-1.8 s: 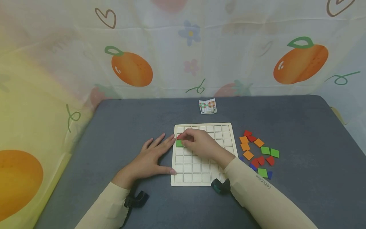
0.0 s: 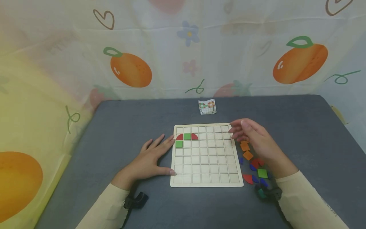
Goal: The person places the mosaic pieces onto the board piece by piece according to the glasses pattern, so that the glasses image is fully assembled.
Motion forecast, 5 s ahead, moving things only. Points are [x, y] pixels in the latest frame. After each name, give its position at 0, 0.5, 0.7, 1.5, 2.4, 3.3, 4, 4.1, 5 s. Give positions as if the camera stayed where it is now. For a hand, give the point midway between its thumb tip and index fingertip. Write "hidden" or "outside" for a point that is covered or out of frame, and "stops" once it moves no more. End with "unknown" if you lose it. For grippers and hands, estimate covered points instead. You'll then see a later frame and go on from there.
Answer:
orange square tile: [259, 143] [259, 143] [259, 143] [259, 142] [259, 139] [249, 134] [231, 141] [227, 142] [199, 140]
right hand: [231, 124] [250, 123] [250, 125] [251, 140] [254, 137] [246, 134] [228, 140] [224, 141] [198, 139]

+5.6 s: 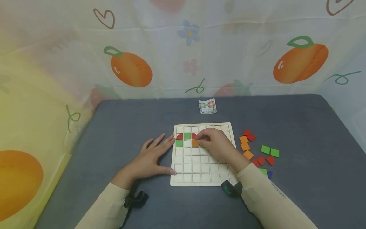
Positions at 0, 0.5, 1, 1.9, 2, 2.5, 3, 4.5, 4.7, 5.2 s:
right hand: [193, 141] [192, 139] [191, 135] [220, 126] [224, 126] [245, 121] [251, 126] [247, 139] [248, 138] [244, 135]

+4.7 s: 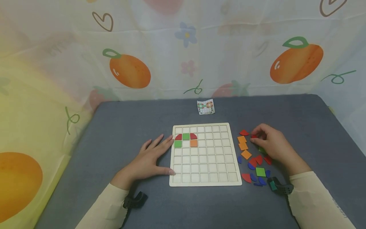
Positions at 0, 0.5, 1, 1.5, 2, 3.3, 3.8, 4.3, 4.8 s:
red quarter-circle tile: [253, 136] [251, 133] [232, 139] [206, 146] [182, 151] [177, 151] stops
right hand: [246, 137] [242, 134] [229, 139] [203, 147] [180, 150] [172, 151] [173, 150] [171, 148] [186, 136]

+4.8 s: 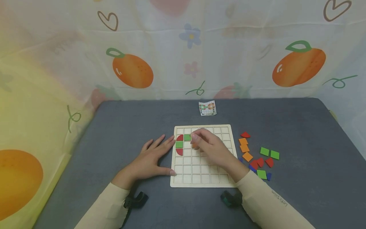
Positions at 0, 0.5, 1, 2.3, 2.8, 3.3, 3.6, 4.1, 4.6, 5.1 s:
green square tile: [264, 151] [264, 151] hidden [265, 151] [267, 146] [263, 143] [259, 141] [248, 144] [230, 152] [209, 153]
right hand: [188, 136] [209, 131] [239, 130] [256, 149] [259, 144] [259, 141] [256, 140] [244, 143] [228, 151] [208, 151]

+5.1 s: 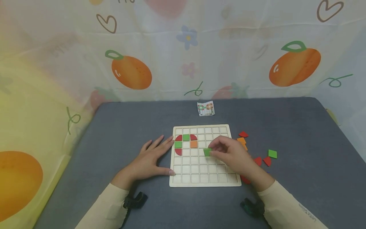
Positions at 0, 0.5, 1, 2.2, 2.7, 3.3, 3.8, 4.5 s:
green square tile: [208, 152] [189, 150] [186, 152] stops
right hand: [206, 151] [187, 148] [184, 150] [191, 137] [213, 119] [234, 111] [248, 110] [240, 125]

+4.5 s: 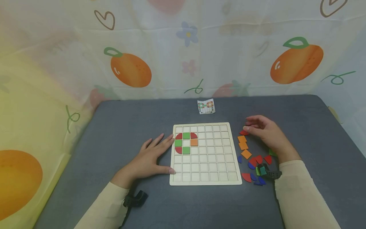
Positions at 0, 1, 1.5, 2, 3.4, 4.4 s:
red quarter-circle tile: [244, 132] [245, 131] [250, 125] [255, 116] [209, 137] [194, 150]
right hand: [240, 123] [239, 133] [243, 126] [248, 116] [205, 135] [190, 149]

